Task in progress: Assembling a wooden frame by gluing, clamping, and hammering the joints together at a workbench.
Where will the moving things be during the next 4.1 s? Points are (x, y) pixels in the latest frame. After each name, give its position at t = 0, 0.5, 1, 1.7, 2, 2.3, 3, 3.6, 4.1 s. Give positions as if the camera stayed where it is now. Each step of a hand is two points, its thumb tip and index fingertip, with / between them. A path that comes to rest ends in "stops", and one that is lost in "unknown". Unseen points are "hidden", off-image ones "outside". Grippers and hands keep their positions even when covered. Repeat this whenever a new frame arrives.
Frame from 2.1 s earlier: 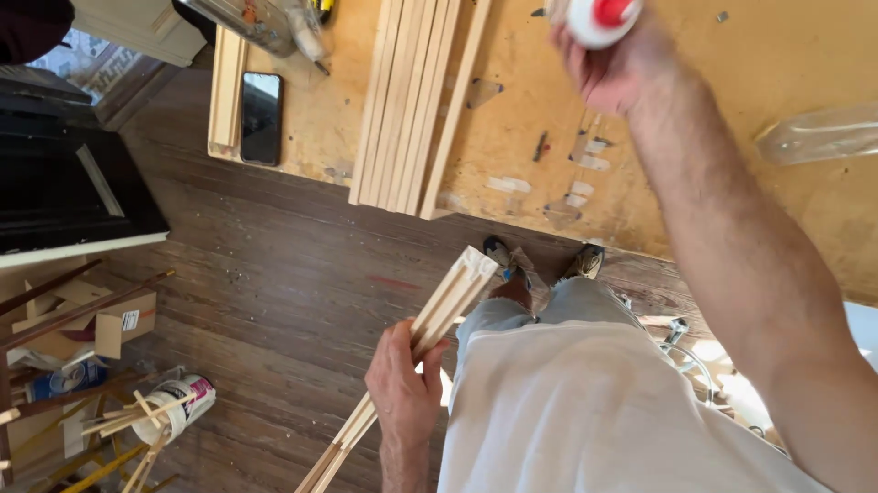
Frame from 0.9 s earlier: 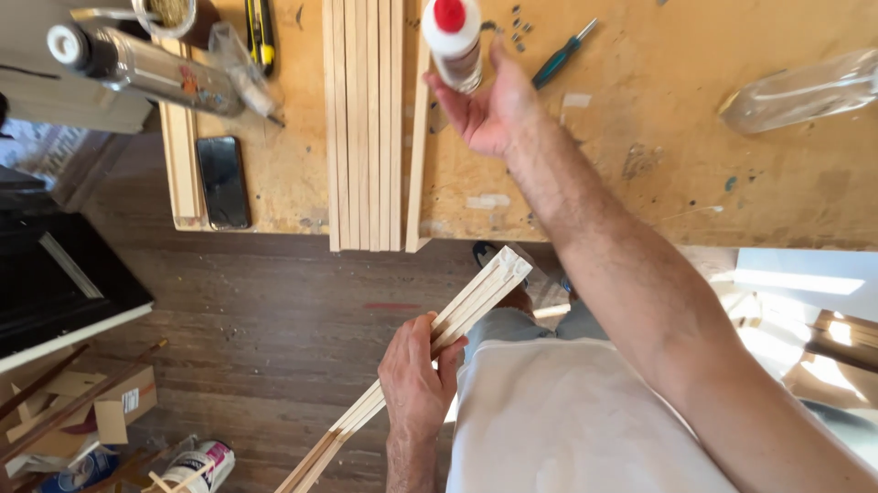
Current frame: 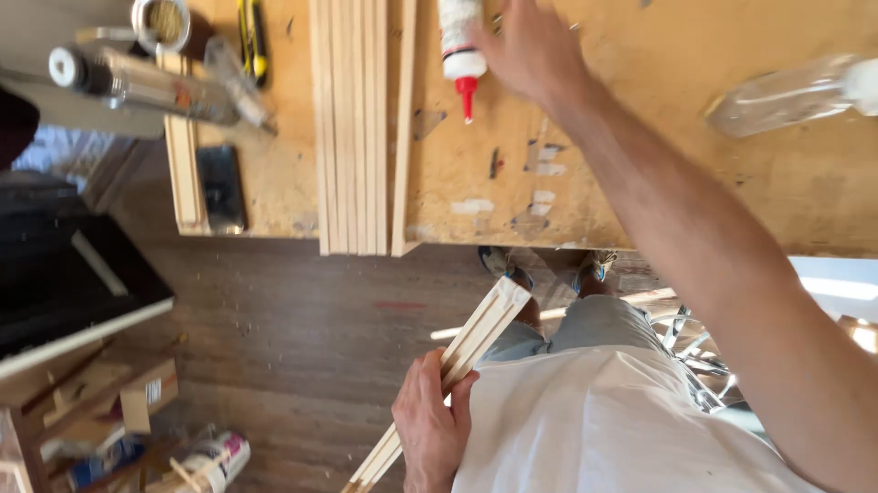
L-shaped wooden frame half: (453, 373) (697, 297) outside (841, 238) (838, 223) outside outside outside outside
L-shaped wooden frame half: (444, 359) (691, 279) outside (837, 224) (834, 208) outside outside outside outside
left hand: (469, 373)/(442, 353) (797, 317)/(783, 271) outside (830, 259)/(812, 213) (835, 241)/(806, 200) outside/(868, 168) outside outside outside
right hand: (467, 25)/(505, 34) (750, 321)/(733, 259) outside outside outside outside outside outside outside

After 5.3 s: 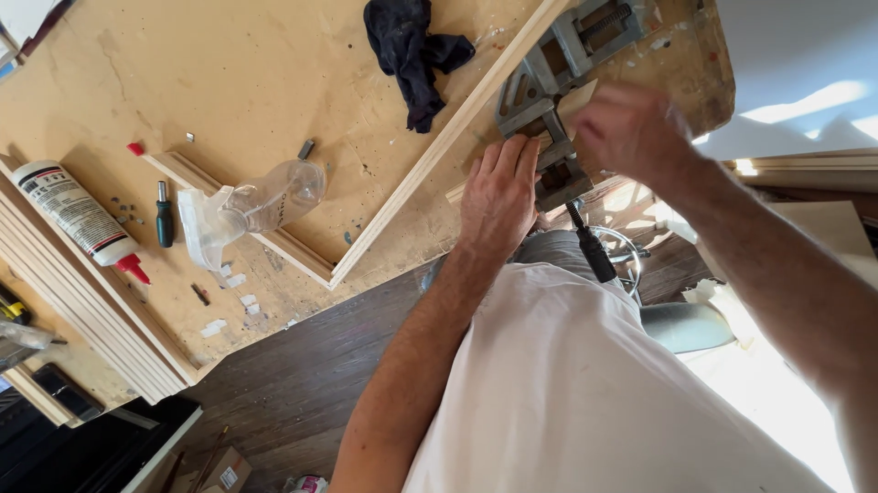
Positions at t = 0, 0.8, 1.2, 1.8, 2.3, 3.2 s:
L-shaped wooden frame half: (442, 142) (442, 142) (442, 142) (442, 142) (452, 169) (438, 187)
L-shaped wooden frame half: (439, 138) (439, 138) (439, 138) (439, 138) (445, 155) (432, 180)
small dark sandpaper piece: hidden hidden hidden (618, 107) (638, 105) (638, 105)
left hand: (537, 172)/(535, 139) (532, 165)/(537, 138) (531, 164)/(536, 139) (530, 182)/(522, 152) (390, 225)/(385, 207) (383, 235)/(377, 210)
right hand: (569, 122)/(569, 123) (574, 103)/(573, 113) (582, 114)/(578, 121) (626, 108)/(624, 110) (604, 199)/(611, 189) (468, 205)/(472, 200)

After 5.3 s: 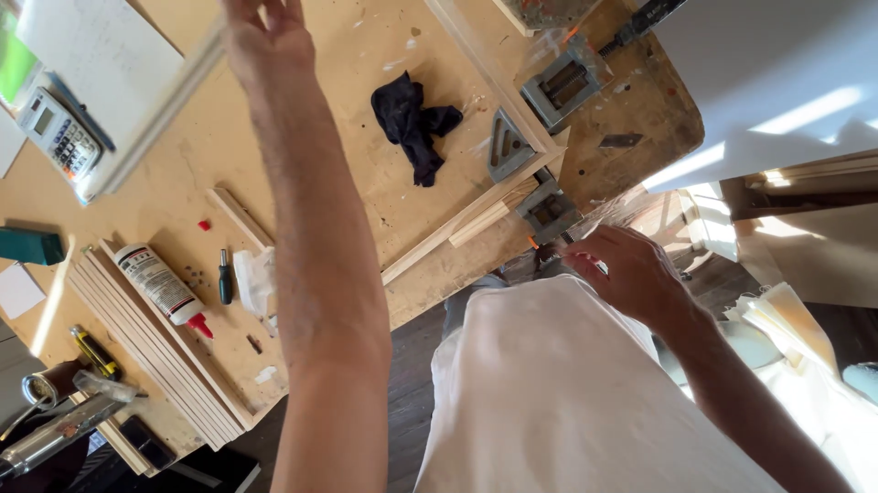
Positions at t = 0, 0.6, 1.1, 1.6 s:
L-shaped wooden frame half: (196, 71) (270, 81) (281, 73) (282, 66)
left hand: (239, 2)/outside (287, 33)/(299, 28) (292, 33)/(297, 27) (304, 30)/(315, 43)
right hand: (572, 259)/(570, 256) (602, 251)/(601, 249) (632, 264)/(635, 261) (588, 294)/(588, 299)

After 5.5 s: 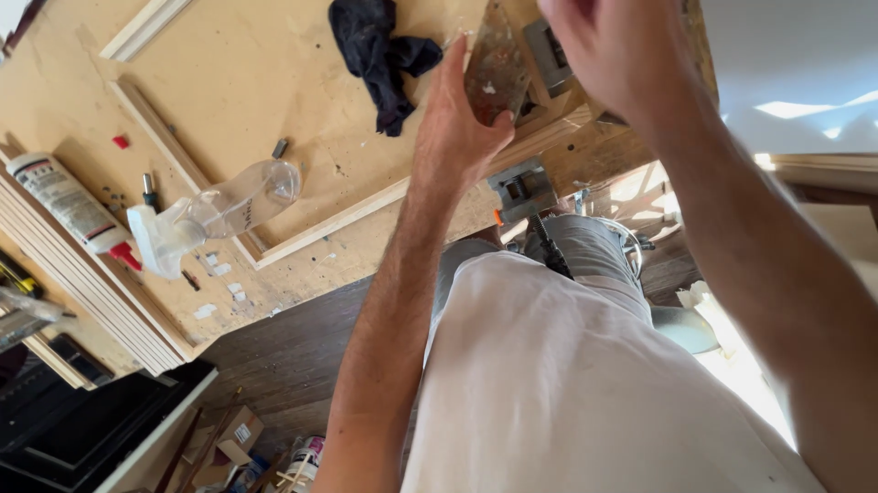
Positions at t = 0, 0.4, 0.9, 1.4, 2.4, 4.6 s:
short mitered wood scrap: (538, 140) (515, 152) (544, 142) stops
paint-stained triangular block: (497, 68) (493, 71) (505, 74) (500, 86) (500, 82) (511, 88)
gray metal corner clamp with black handles: (532, 130) (532, 130) (532, 130) (536, 120) (543, 110) (560, 128)
left hand: (509, 123)/(453, 35) (503, 119)/(463, 30) (513, 119)/(497, 34) stops
right hand: outside/(566, 13) (531, 153)/(533, 125) (565, 190)/(581, 162) (536, 263)/(571, 243) (529, 245)/(556, 253) (690, 47)/(698, 13)

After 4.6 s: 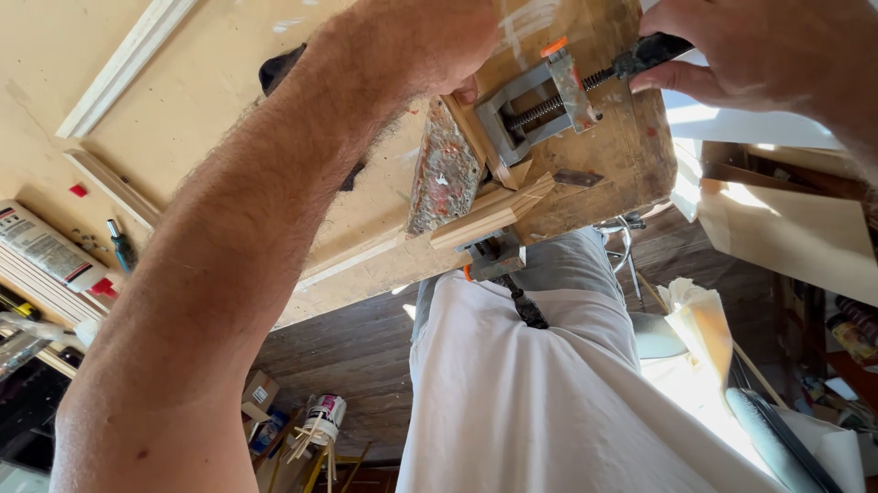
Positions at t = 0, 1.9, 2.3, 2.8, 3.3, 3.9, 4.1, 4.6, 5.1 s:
L-shaped wooden frame half: (364, 253) (364, 253) (326, 250) (354, 229) (354, 232) (358, 231) (359, 230) (360, 232) (360, 220)
short mitered wood scrap: (494, 214) (494, 214) (494, 214) (494, 214) (494, 214) (482, 203) (453, 212) stops
gray metal corner clamp with black handles: (505, 171) (507, 161) (516, 148) (528, 137) (519, 143) (493, 164) (493, 164) (493, 164) (493, 147)
right hand: (643, 86)/(655, 43) (696, 47)/(697, 9) (528, 288)/(520, 285) (511, 276)/(527, 295) (514, 281)/(540, 284) (446, 227)/(509, 187) (461, 224)/(487, 194) (598, 197)/(608, 200) (515, 292)/(536, 288)

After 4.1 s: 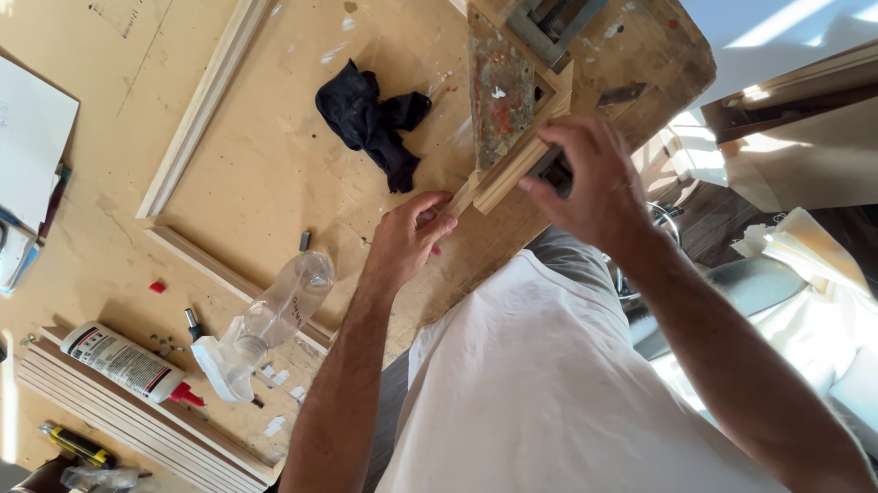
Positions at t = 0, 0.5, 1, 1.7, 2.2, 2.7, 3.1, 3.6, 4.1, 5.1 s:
left hand: (454, 221)/(454, 197) (454, 216)/(455, 202) (449, 218)/(441, 212) (442, 216)/(434, 209) (447, 218)/(443, 218) (447, 216)/(445, 216) (438, 219)/(424, 199) (413, 335)/(417, 337) (290, 408)/(292, 403) (173, 383)/(170, 384)
right hand: (532, 171)/(550, 124) (652, 92)/(665, 84) (604, 233)/(621, 227) (583, 223)/(598, 222) (582, 118)/(582, 77) (581, 71)/(609, 27) (698, 42)/(690, 71) (501, 204)/(490, 207) (300, 274)/(324, 272) (452, 248)/(464, 241)

